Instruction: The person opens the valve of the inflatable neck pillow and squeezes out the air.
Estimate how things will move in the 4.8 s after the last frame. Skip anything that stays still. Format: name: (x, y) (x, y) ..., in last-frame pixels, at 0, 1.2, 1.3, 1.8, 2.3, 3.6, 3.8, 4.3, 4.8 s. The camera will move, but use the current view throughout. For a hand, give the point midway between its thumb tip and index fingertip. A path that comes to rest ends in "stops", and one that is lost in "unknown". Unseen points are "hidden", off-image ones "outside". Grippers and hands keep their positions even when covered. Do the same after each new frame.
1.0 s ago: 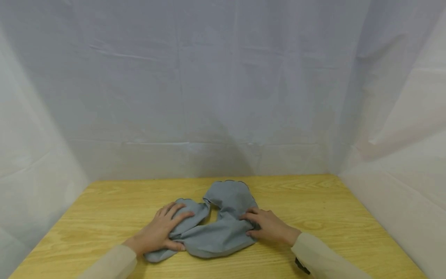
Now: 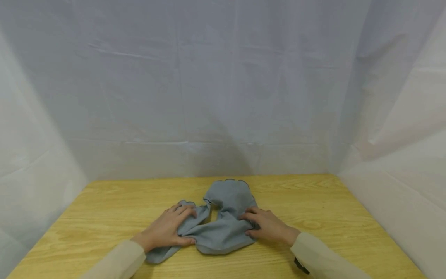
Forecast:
left hand: (192, 225) (200, 218) (201, 217) (203, 219) (202, 223) (205, 229) (204, 231) (204, 228) (204, 226)

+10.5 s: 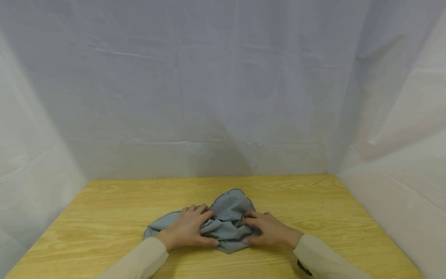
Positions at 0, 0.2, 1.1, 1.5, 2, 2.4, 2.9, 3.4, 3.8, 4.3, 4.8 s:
left hand: (213, 225) (214, 216) (217, 217) (217, 219) (216, 219) (219, 217) (222, 218) stops

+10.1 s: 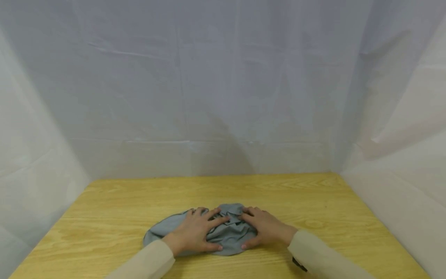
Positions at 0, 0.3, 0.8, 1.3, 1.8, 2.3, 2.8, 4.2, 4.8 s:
left hand: (221, 227) (222, 228) (219, 231) (219, 233) (219, 232) (222, 235) (222, 237) (207, 226) (206, 226)

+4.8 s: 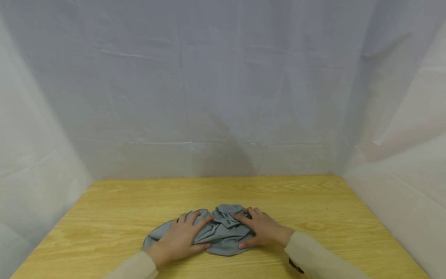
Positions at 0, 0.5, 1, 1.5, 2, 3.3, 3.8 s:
left hand: (207, 227) (194, 233) (189, 234) (191, 235) (203, 233) (218, 233) (218, 233)

